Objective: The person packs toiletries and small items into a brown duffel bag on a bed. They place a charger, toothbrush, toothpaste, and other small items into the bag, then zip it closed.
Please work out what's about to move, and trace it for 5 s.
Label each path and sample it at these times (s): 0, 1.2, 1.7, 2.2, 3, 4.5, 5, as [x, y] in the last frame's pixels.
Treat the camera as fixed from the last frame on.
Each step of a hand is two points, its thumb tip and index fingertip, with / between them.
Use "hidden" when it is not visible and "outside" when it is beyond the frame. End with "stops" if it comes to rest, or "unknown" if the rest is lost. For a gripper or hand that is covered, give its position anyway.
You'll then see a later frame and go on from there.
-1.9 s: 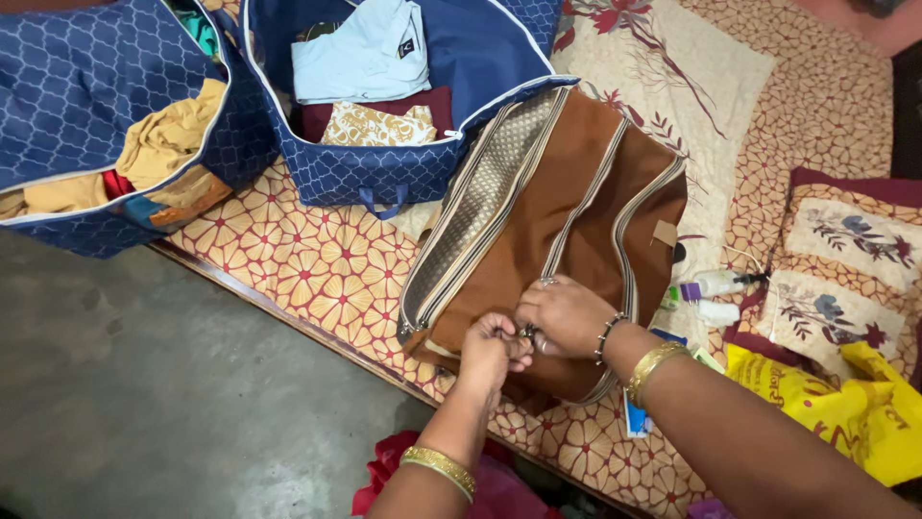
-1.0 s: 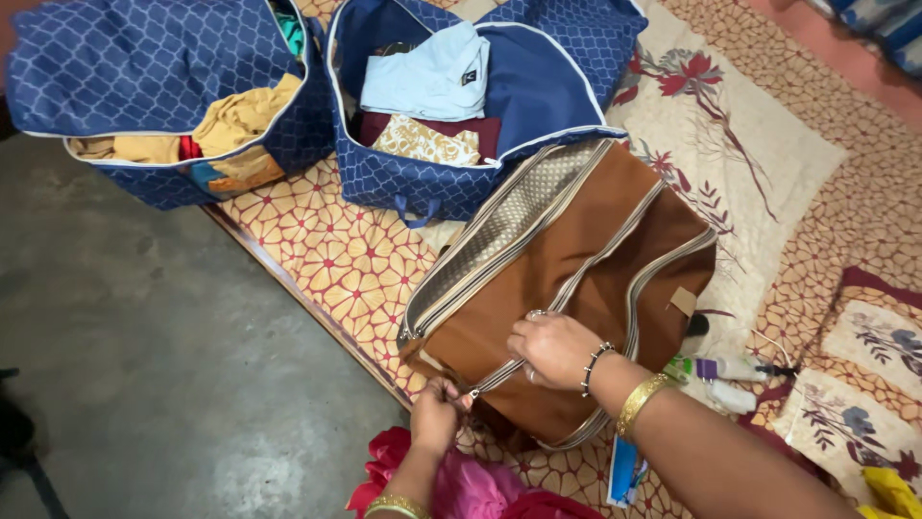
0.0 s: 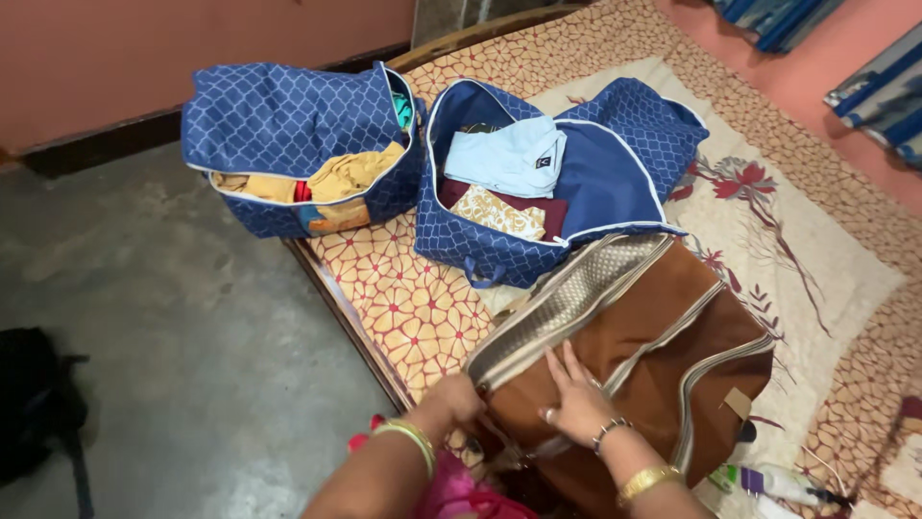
brown duffel bag: [627, 360] [598, 372] [599, 388] [593, 390] [587, 383] [587, 346] [640, 376]
left hand: [484, 409]/[470, 406] [532, 329]/[507, 312] [520, 321]/[500, 317] [545, 308]/[511, 297] [526, 321]/[508, 319] [530, 378]/[527, 356] [564, 447]/[564, 420]
right hand: [539, 414]/[547, 342] [638, 464]/[676, 475] [641, 431]/[667, 449] [660, 465]/[650, 473] [666, 464]/[671, 464] [712, 512]/[709, 498] outside

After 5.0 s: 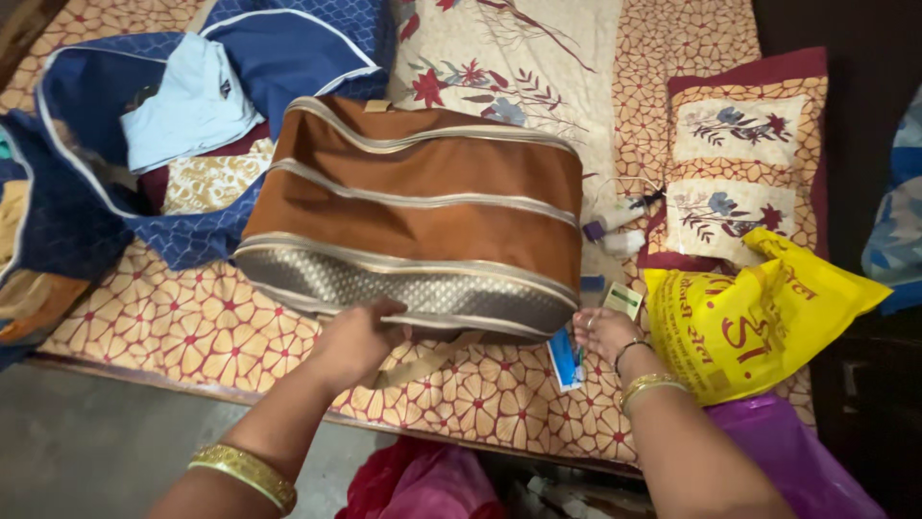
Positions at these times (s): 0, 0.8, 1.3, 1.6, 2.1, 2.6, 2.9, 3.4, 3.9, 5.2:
brown duffel bag: [418, 219] [405, 236] [425, 230] [439, 230] [419, 229] [407, 234] [403, 236] [407, 237] [382, 233] [367, 261]
left hand: [407, 333]/[399, 310] [429, 356]/[423, 342] [499, 342]/[491, 325] [529, 330]/[521, 302] [508, 299]/[497, 293] [494, 305]/[486, 300] [410, 297]/[404, 297] [384, 292]/[376, 293] [273, 283]/[265, 289] [377, 380]/[401, 357]
right hand: [583, 318]/[581, 313] [595, 315]/[586, 314] [595, 321]/[585, 317] [568, 305]/[556, 309] [526, 319]/[524, 305] [535, 361]/[517, 320] [539, 359]/[520, 343] [421, 326]/[419, 309] [385, 355]/[392, 331] [378, 448]/[377, 446]

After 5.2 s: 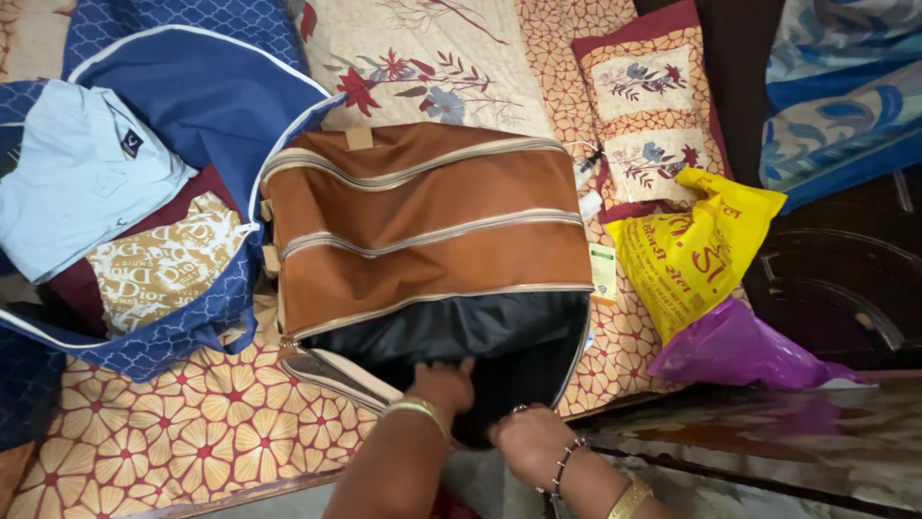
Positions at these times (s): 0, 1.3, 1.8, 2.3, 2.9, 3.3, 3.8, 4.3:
brown duffel bag: [432, 274] [447, 271] [465, 250] [499, 302] [499, 302] [470, 218] [449, 244] [441, 235]
flat black pouch: hidden hidden [487, 320] [462, 103] [542, 24] [545, 94] stops
left hand: [464, 384]/[470, 354] [477, 369]/[474, 371] [428, 323]/[435, 301] [441, 156]/[417, 126] [401, 199]/[381, 190] [411, 328]/[377, 320] [446, 436]/[438, 441] [437, 446]/[430, 449]
right hand: [511, 448]/[505, 446] [559, 423]/[548, 408] [571, 397]/[561, 380] [584, 258]/[576, 217] [621, 16]/[600, 20] [458, 180]/[435, 167] [465, 355]/[464, 342] [436, 298]/[436, 302]

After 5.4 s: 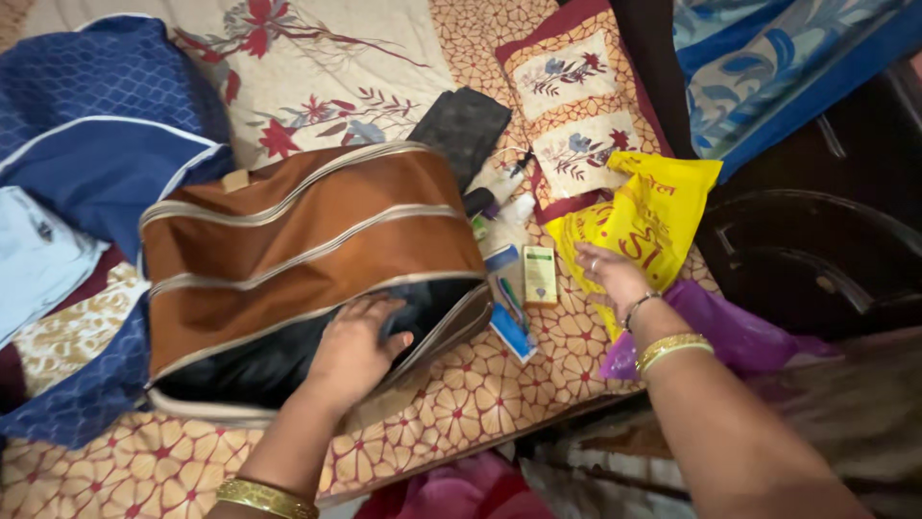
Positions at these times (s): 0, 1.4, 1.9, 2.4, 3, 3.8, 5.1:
brown duffel bag: [317, 281] [347, 236] [344, 249] [350, 270] [338, 267] [249, 183] [249, 183]
small pale yellow-green box: [540, 275] [553, 282] [549, 220] [336, 266] [213, 511] [149, 433] [149, 433]
blue patterned storage bag with folded shirts: [79, 274] [79, 274] [79, 274] [79, 274] [79, 274] [79, 274] [60, 261]
left hand: [410, 339]/[400, 302] [432, 262]/[431, 249] [430, 270]/[427, 256] [376, 294]/[338, 273] [235, 504]/[239, 498] [152, 391]/[148, 391] outside/[14, 376]
right hand: [588, 261]/[581, 249] [550, 309]/[559, 297] [547, 245]/[545, 240] [388, 277]/[365, 264] [288, 411]/[272, 395] [467, 241]/[460, 225] [105, 303]/[73, 289]

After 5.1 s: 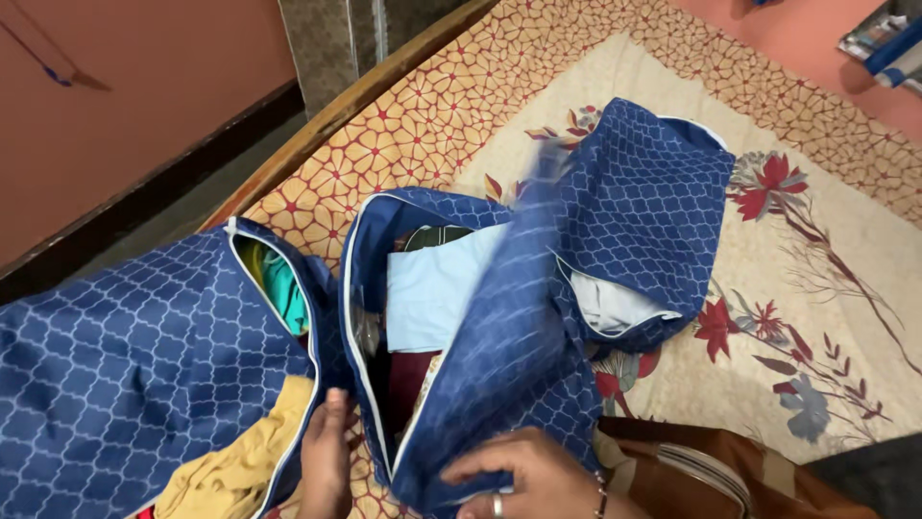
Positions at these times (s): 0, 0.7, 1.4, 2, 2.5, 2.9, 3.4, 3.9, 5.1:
brown duffel bag: [706, 476] [706, 476] [706, 476] outside outside outside outside outside outside
blue patterned storage bag with folded shirts: [468, 346] [475, 339] [423, 199] [451, 257] stops
left hand: [341, 393]/[349, 393] [374, 379]/[378, 377] [444, 308]/[441, 282] outside/[567, 474] [591, 517]/[554, 490] [578, 479]/[560, 467] [390, 455]/[370, 447] outside outside
right hand: [494, 477]/[483, 433] [578, 357]/[588, 352] [577, 286]/[575, 262] outside outside outside [743, 442]/[755, 434] outside outside

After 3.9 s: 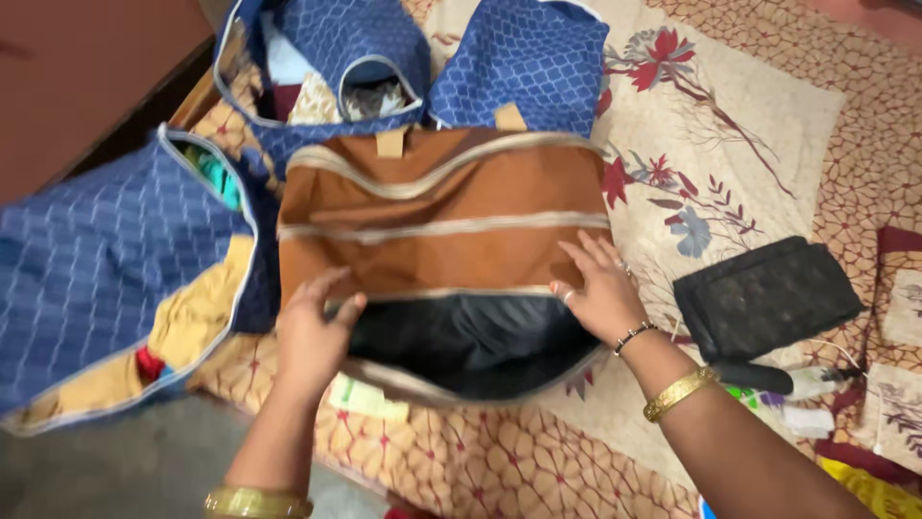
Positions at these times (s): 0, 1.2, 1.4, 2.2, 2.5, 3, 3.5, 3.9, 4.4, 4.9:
brown duffel bag: [444, 259] [454, 241] [454, 246] [461, 259] [462, 260] [464, 247] [464, 248] [468, 249] [461, 253] [472, 248]
small pale yellow-green box: [367, 396] [367, 396] [383, 384] [478, 303] [562, 367] [566, 360] [591, 357] [566, 359] [587, 352] [580, 345]
left hand: [361, 299]/[345, 271] [385, 396]/[351, 383] [388, 395]/[358, 393] [448, 327]/[438, 281] [542, 378]/[549, 353] [553, 377]/[547, 376] [550, 389]/[565, 375] [534, 384]/[530, 383] [563, 381]/[566, 378] [494, 418]/[481, 399]
right hand: [555, 289]/[564, 241] [489, 380]/[487, 353] [488, 388]/[484, 358] [601, 395]/[586, 379] [614, 400]/[594, 391] [603, 396]/[586, 382] [611, 403]/[594, 387] [606, 403]/[591, 385] [601, 412]/[590, 401] [604, 398]/[589, 380]

